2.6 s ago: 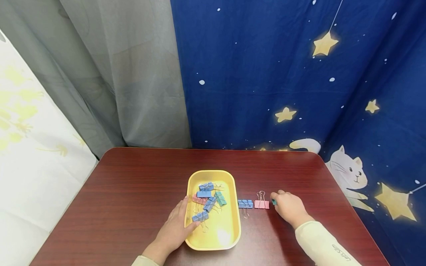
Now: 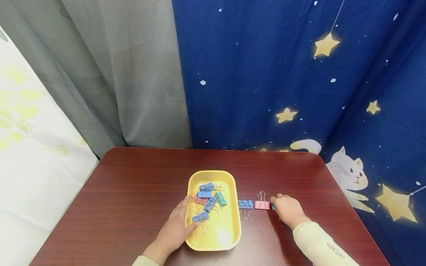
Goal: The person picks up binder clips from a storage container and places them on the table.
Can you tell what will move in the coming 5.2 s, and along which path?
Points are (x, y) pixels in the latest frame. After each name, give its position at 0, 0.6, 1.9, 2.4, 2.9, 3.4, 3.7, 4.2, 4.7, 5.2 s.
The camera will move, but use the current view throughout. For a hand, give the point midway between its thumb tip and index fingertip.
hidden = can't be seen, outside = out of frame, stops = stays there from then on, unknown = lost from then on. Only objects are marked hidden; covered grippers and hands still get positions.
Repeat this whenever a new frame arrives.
right hand: (274, 209) (271, 202) (244, 188) (225, 189) (207, 191) (200, 193) (198, 195) (196, 198) (197, 200) (198, 201)

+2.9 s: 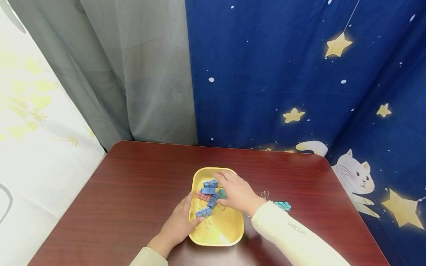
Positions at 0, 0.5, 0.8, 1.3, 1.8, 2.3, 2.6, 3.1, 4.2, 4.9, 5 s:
right hand: (211, 188) (204, 189) (202, 191) (200, 194) (201, 196) (201, 198) (200, 197) (201, 197) (197, 192) (209, 189) (211, 189)

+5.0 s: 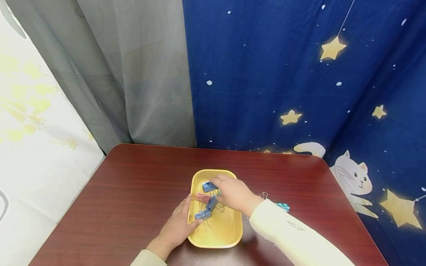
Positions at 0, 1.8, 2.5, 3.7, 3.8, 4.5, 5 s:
blue binder clip: (210, 186) (265, 181) (282, 187) (296, 200) (296, 201) (296, 205) (297, 206)
right hand: (210, 190) (264, 187) (281, 193) (294, 207) (294, 208) (296, 211) (296, 211)

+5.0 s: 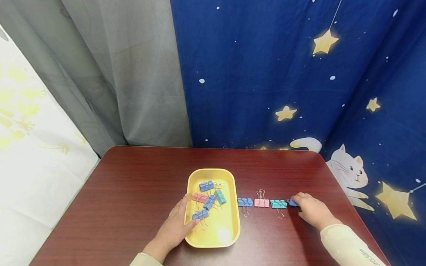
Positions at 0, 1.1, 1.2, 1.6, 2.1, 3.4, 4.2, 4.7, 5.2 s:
right hand: (293, 208) (291, 209) (290, 209) (290, 209) (290, 209) (285, 199) (263, 191) (244, 189) (223, 189)

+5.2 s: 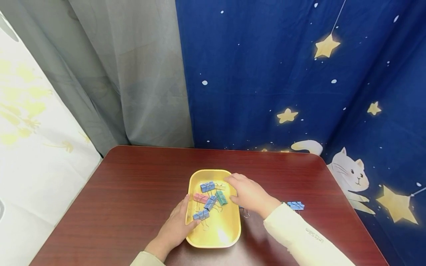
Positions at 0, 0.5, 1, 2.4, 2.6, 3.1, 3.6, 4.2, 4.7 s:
right hand: (224, 189) (205, 194) (195, 197) (192, 201) (193, 202) (193, 202) (193, 200) stops

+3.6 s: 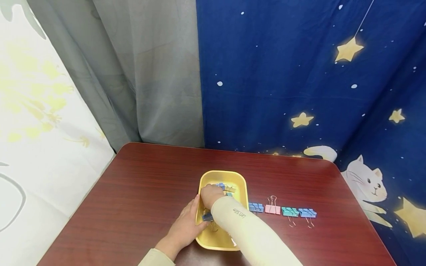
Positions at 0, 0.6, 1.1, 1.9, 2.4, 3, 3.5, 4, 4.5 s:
pink binder clip: hidden hidden hidden (205, 191) (209, 185) (219, 176) (238, 173) (257, 176) (279, 174)
right hand: (203, 201) (202, 199) (201, 198) (201, 192) (204, 187) (213, 179) (232, 175) (251, 177) (274, 176)

